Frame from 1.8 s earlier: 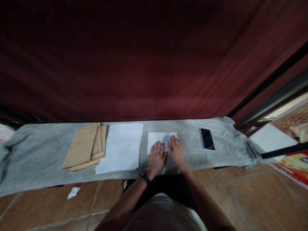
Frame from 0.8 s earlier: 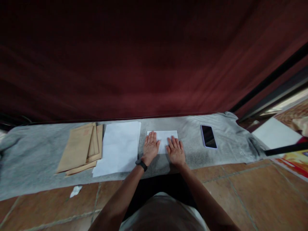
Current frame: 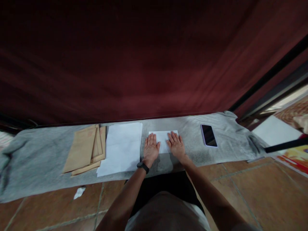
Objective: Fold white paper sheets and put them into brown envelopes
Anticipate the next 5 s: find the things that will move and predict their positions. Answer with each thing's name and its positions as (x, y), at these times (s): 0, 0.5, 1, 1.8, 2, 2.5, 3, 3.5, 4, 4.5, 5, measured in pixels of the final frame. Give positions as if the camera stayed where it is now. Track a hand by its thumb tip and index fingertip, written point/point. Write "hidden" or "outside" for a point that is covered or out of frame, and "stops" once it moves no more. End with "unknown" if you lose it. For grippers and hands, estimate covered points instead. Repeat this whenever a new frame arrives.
folded white paper sheet: (163, 142) (164, 142) (164, 141) (164, 140) (164, 142) (164, 142) (166, 135) (166, 134) (166, 145) stops
left hand: (159, 143)/(155, 135) (159, 143)/(155, 135) (159, 143)/(155, 135) (167, 151)/(165, 142) (161, 153)/(158, 143) (161, 154)/(157, 143) (159, 154)/(156, 143) (153, 148)/(148, 139) (151, 153)/(151, 143) (166, 164)/(166, 153) (164, 165)/(161, 153)
right hand: (168, 142)/(169, 134) (178, 141)/(181, 134) (167, 148)/(167, 140) (171, 148)/(172, 140) (173, 147)/(175, 139) (178, 142)/(178, 140) (180, 137)/(180, 138) (183, 138)/(182, 137) (181, 147)/(181, 142) (166, 162)/(164, 152) (175, 162)/(173, 152)

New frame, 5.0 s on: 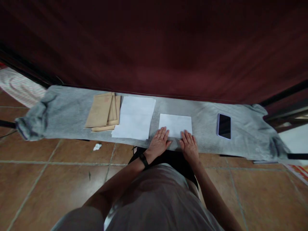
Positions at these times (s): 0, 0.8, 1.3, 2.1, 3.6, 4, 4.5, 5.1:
left hand: (170, 142)/(169, 131) (170, 140)/(175, 132) (170, 142)/(168, 131) (178, 139)/(178, 129) (176, 134)/(176, 124) (173, 131)/(172, 121) stops
right hand: (181, 142)/(181, 133) (176, 141)/(176, 133) (182, 143)/(182, 134) (180, 137)/(179, 129) (181, 136)/(183, 127) stops

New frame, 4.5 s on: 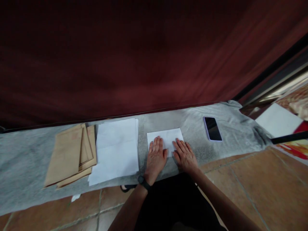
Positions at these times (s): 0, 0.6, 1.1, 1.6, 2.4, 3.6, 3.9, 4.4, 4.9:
left hand: (166, 150)/(162, 139) (166, 151)/(162, 140) (167, 150)/(165, 140) (165, 148)/(165, 138) (161, 143)/(159, 134) (169, 148)/(165, 138) unknown
right hand: (175, 153)/(174, 143) (175, 153)/(174, 143) (175, 153)/(174, 143) (175, 152)/(174, 143) (168, 143)/(166, 135) (172, 145)/(170, 136) (177, 142)/(176, 133) (175, 144)/(173, 135) (179, 143)/(181, 134)

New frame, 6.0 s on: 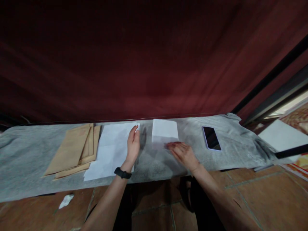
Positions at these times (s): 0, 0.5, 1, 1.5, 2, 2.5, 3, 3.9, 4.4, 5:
folded white paper sheet: (165, 134) (162, 151) (163, 150) (162, 146) (161, 143) stops
left hand: (139, 132)/(139, 126) (165, 157)/(169, 150) (156, 177)/(161, 159) (154, 152)/(154, 153) (151, 144)/(150, 146) (151, 141)/(149, 141) (151, 141)/(149, 140) (158, 148)/(155, 139) (156, 148)/(154, 139) (155, 147)/(152, 138)
right hand: (172, 151)/(167, 150) (169, 170)/(162, 166) (176, 165)/(168, 160) (173, 150)/(172, 150) (171, 143)/(172, 137) (170, 140)/(171, 135) (161, 151)/(160, 142) (166, 148)/(166, 139) (172, 145)/(173, 136) (166, 146)/(167, 137)

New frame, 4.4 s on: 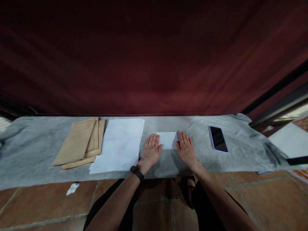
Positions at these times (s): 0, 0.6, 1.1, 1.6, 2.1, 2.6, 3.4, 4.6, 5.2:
left hand: (161, 146)/(158, 137) (159, 144)/(157, 135) (169, 147)/(168, 138) (160, 146)/(159, 136) (160, 146)/(160, 136) (160, 145)/(158, 136) (162, 142)/(159, 134) (159, 149)/(167, 144) (161, 136)/(159, 137)
right hand: (176, 143)/(178, 134) (171, 144)/(172, 135) (172, 144)/(173, 135) (178, 143)/(177, 135) (164, 152)/(162, 142) (172, 148)/(172, 139) (174, 147)/(173, 138) (179, 150)/(170, 142) (178, 137)/(177, 136)

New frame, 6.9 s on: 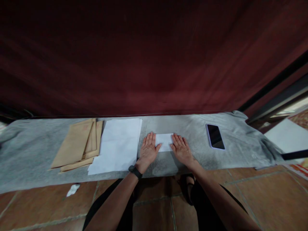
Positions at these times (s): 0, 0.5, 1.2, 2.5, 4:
left hand: (160, 145)/(154, 135) (160, 145)/(155, 135) (159, 145)/(153, 135) (162, 146)/(163, 137) (155, 144)/(152, 135)
right hand: (172, 146)/(172, 136) (164, 148)/(162, 138) (171, 146)/(169, 137) (172, 149)/(167, 148) (171, 145)/(172, 136)

